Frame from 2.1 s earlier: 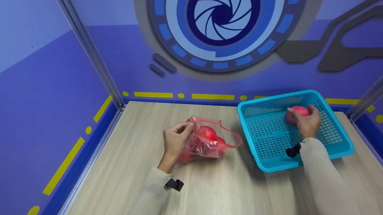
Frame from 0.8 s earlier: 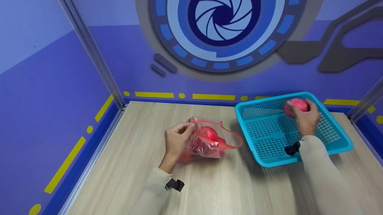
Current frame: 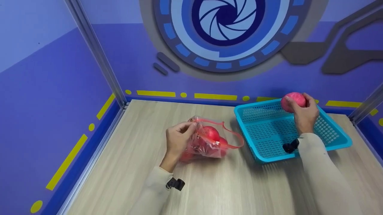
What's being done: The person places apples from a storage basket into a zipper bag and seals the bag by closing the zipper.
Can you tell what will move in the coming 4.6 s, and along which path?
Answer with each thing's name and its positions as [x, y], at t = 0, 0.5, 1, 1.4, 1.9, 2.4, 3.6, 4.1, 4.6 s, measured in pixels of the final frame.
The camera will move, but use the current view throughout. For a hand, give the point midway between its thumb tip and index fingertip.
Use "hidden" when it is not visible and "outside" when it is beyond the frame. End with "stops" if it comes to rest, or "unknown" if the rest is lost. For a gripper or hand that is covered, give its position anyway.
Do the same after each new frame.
pink-red apple: [293, 102] [293, 93] [289, 93] [281, 96] [255, 113] [235, 130] [214, 140] [212, 139] [213, 143]
right hand: [298, 97] [297, 89] [294, 89] [285, 92] [260, 108] [237, 128] [219, 135] [217, 133] [221, 128]

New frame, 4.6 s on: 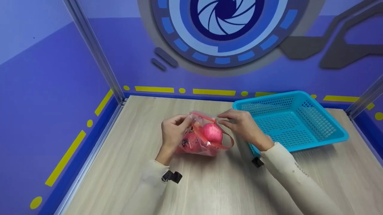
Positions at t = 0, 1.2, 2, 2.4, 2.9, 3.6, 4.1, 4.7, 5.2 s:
clear zipper bag with red zip: [202, 137] [205, 135] [200, 133] [204, 128] [202, 124] [203, 123] [202, 124] [202, 128] [205, 133]
left hand: [195, 119] [198, 122] [207, 154] [191, 139] [175, 119] [178, 114] [176, 114] [170, 116] [175, 124]
right hand: [220, 123] [223, 119] [229, 113] [234, 111] [239, 105] [238, 110] [239, 114] [246, 113] [247, 121]

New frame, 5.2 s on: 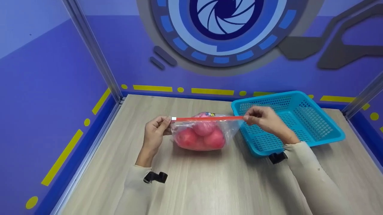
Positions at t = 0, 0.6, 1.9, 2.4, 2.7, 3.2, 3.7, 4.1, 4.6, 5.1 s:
left hand: [174, 123] [177, 123] [185, 127] [183, 128] [182, 127] [176, 127] [175, 127] [173, 128] stops
right hand: [246, 121] [244, 118] [188, 127] [197, 129] [206, 127] [219, 127] [229, 125] [238, 126] [239, 131] [231, 136]

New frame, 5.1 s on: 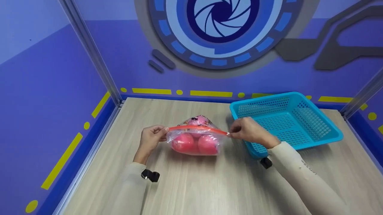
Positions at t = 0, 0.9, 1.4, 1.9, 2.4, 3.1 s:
clear zipper bag with red zip: [196, 137] [191, 144] [191, 134] [190, 131] [190, 133] [188, 138]
left hand: [171, 132] [168, 132] [171, 131] [173, 138] [172, 151] [176, 166]
right hand: [230, 137] [209, 147] [211, 141] [222, 137] [225, 145] [224, 149]

